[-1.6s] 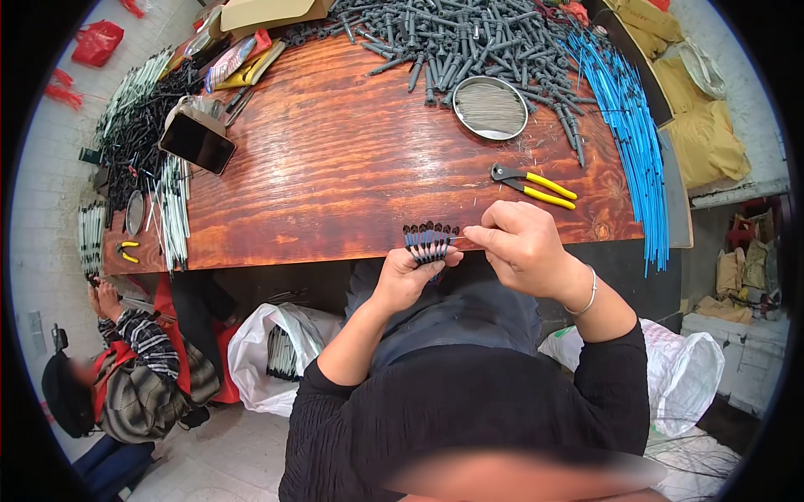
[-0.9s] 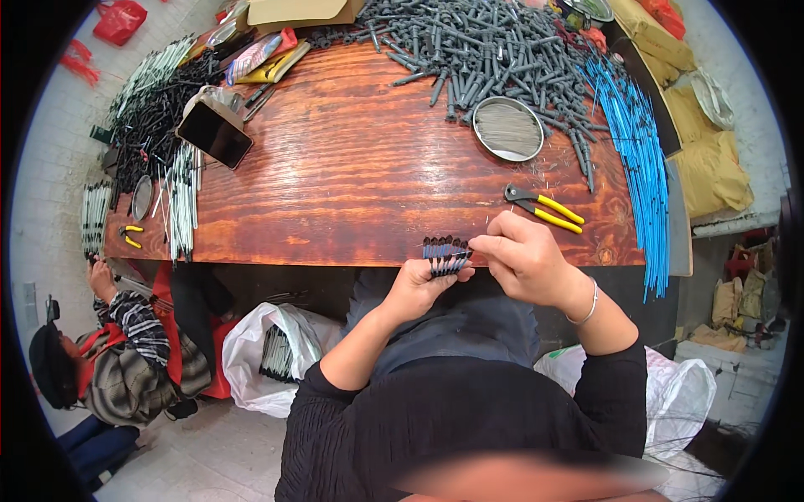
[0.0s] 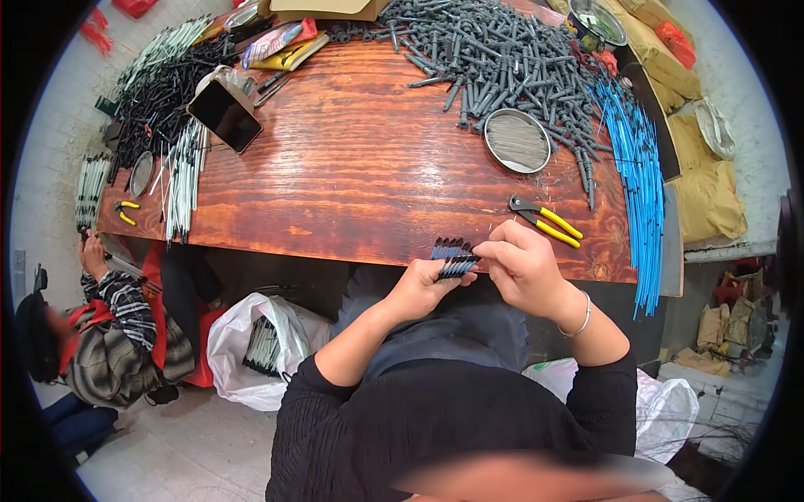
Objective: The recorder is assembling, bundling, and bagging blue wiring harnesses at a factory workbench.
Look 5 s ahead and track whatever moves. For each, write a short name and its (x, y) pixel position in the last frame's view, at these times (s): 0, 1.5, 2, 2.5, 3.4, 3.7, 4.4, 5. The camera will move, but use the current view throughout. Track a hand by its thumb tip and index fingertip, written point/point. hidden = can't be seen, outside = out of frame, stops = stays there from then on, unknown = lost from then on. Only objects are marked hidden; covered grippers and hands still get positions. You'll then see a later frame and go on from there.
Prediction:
thin metal wire: (467, 257) (447, 253) (447, 256) (449, 260) stops
thin metal wire: hidden hidden (496, 246) (490, 246) (492, 246) (486, 243) (493, 245) (477, 245)
left hand: (461, 279)/(473, 270) (431, 257)/(463, 265) stops
right hand: (489, 266)/(481, 252) (529, 139)/(529, 141) (517, 256)/(506, 245) (511, 256)/(495, 245) (514, 256)/(499, 246) (509, 254)/(505, 250) (514, 250)/(517, 245) (512, 261)/(505, 257)

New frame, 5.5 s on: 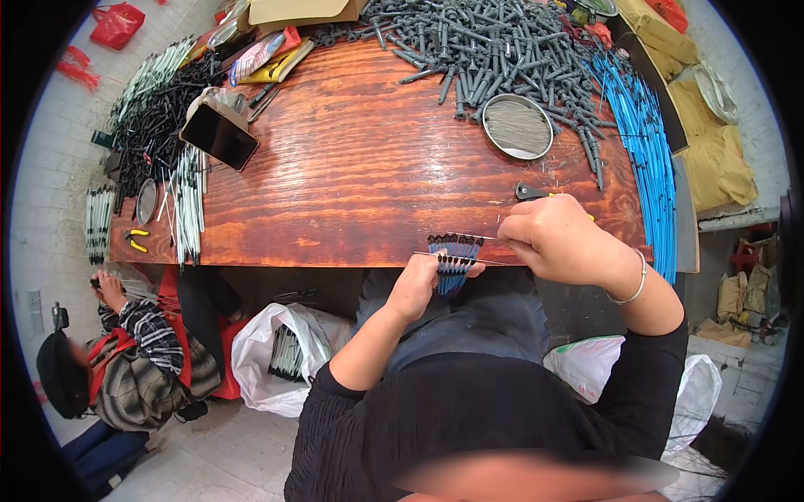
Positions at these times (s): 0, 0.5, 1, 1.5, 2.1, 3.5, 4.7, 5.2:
bundle of blue ribs with black tips: (454, 260) (454, 258) (455, 257) (455, 257) (454, 257) (445, 262) (457, 265) (458, 277)
thin metal wire: (462, 259) (463, 258) (462, 255) (462, 256) (456, 257) (445, 267) (482, 272) (488, 294)
thin metal wire: (484, 237) (481, 231) (477, 230) (482, 233) (477, 232) (442, 242) (464, 257) (468, 264)
left hand: (440, 258)/(473, 265) (438, 251)/(474, 259) (433, 245)/(475, 256) (425, 239)/(473, 245) (422, 237)/(472, 245) (447, 272)/(471, 277) (476, 288)/(487, 281) (455, 298)/(439, 274)
right hand: (521, 245)/(523, 241) (519, 233)/(522, 232) (508, 229)/(509, 223) (518, 232)/(525, 231) (513, 231)/(521, 228) (520, 233)/(522, 207) (546, 210)/(546, 195) (440, 248)/(484, 252)

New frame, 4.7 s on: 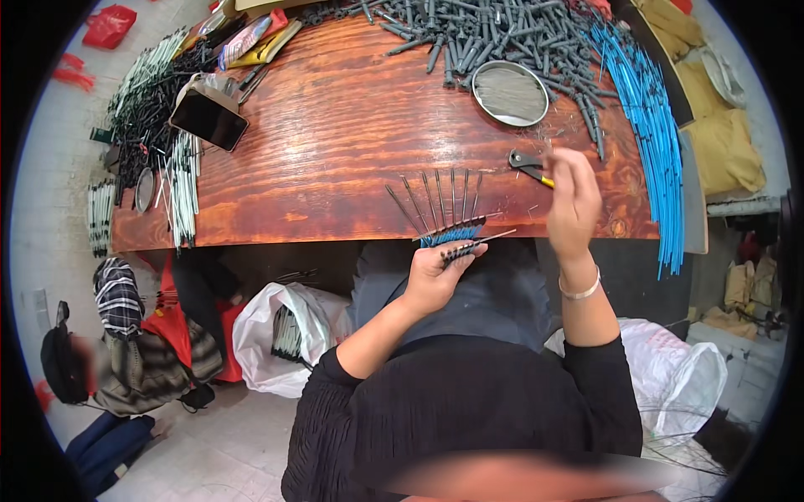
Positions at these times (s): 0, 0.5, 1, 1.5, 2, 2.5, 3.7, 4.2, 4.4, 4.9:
thin metal wire: (477, 242) (478, 263) (477, 260) (476, 258) (466, 264) (467, 269) (469, 273) (469, 274) (471, 274) (469, 262)
thin metal wire: (457, 226) (463, 234) (468, 241) (473, 248) (462, 252) (463, 255) (466, 257) (467, 257) (469, 258) (462, 248)
thin metal wire: hidden hidden hidden hidden hidden (495, 183) (490, 182) (466, 179) (456, 178) (461, 173)
left hand: (471, 259)/(482, 252) (448, 270)/(431, 244) (476, 263)/(484, 241) (470, 266)/(480, 243) (466, 264)/(476, 231) stops
right hand: (542, 174)/(543, 159) (427, 213)/(473, 216) (445, 250)/(470, 237) (438, 199)/(444, 194) (535, 105)/(538, 104) (520, 191)/(514, 188) (520, 190)/(514, 189) (496, 186)/(490, 179) (483, 187)/(476, 180) (474, 273)/(467, 232)

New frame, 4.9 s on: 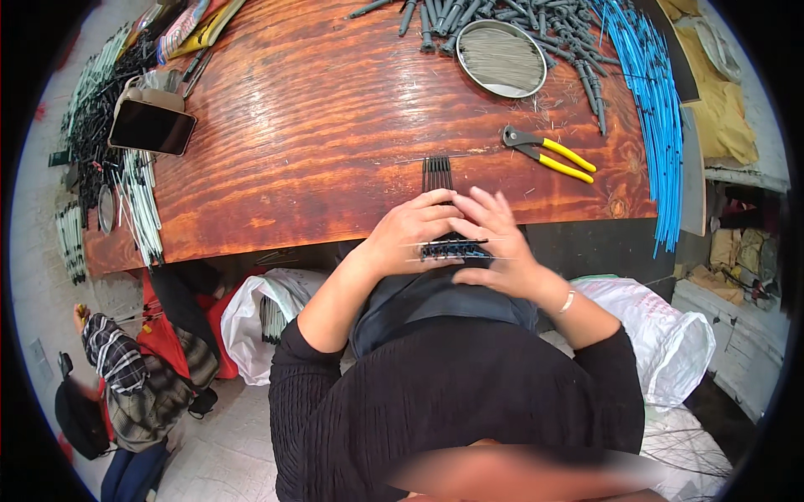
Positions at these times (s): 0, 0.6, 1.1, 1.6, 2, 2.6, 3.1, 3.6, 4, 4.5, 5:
bundle of blue ribs with black tips: (442, 226) (487, 250) (455, 271) (430, 265) (511, 222) (484, 216) (500, 222) (511, 219) (486, 233) (483, 246) (463, 254)
gray notched plastic hub: hidden hidden hidden hidden hidden hidden hidden outside outside (309, 180) (288, 218)
left hand: (449, 255)/(463, 223) (473, 264)/(484, 244) (403, 267)/(413, 237) (495, 264)/(513, 255) (554, 436)/(594, 421) (362, 130)/(355, 94) (272, 15)/(263, 6) (279, 4)/(269, 2) outside (303, 177)/(292, 164) (289, 223)/(278, 202)
right hand: (461, 267)/(451, 226) (466, 286)/(461, 268) (437, 284)/(429, 271) (415, 276)/(401, 248) (473, 247)/(466, 241) (467, 224)/(464, 224) (483, 230)/(479, 229) (471, 239)/(468, 237) (469, 241)/(462, 234) (467, 257)/(457, 240) (450, 270)/(439, 257)

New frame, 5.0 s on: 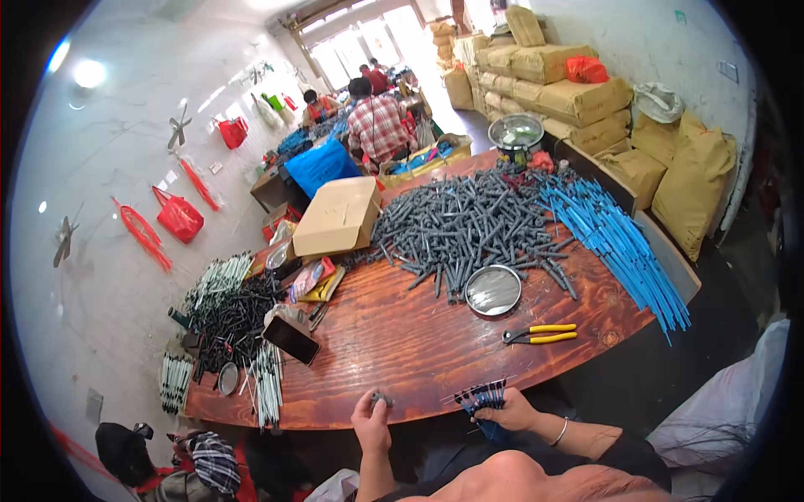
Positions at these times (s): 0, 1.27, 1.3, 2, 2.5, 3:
bundle of blue ribs with black tips: (485, 407) (469, 393) (469, 393) (463, 395) stops
gray notched plastic hub: (381, 400) (421, 371) stops
left hand: (381, 403)/(375, 391) (406, 370)/(418, 357) (406, 371)/(418, 359) (405, 378)/(415, 364) (407, 378)/(417, 364) (427, 383)/(415, 360)
right hand: (477, 416)/(471, 412) (459, 400)/(459, 398) (458, 401)/(458, 399) (454, 401)/(452, 400) (452, 403)/(453, 402) (452, 400)/(447, 397)

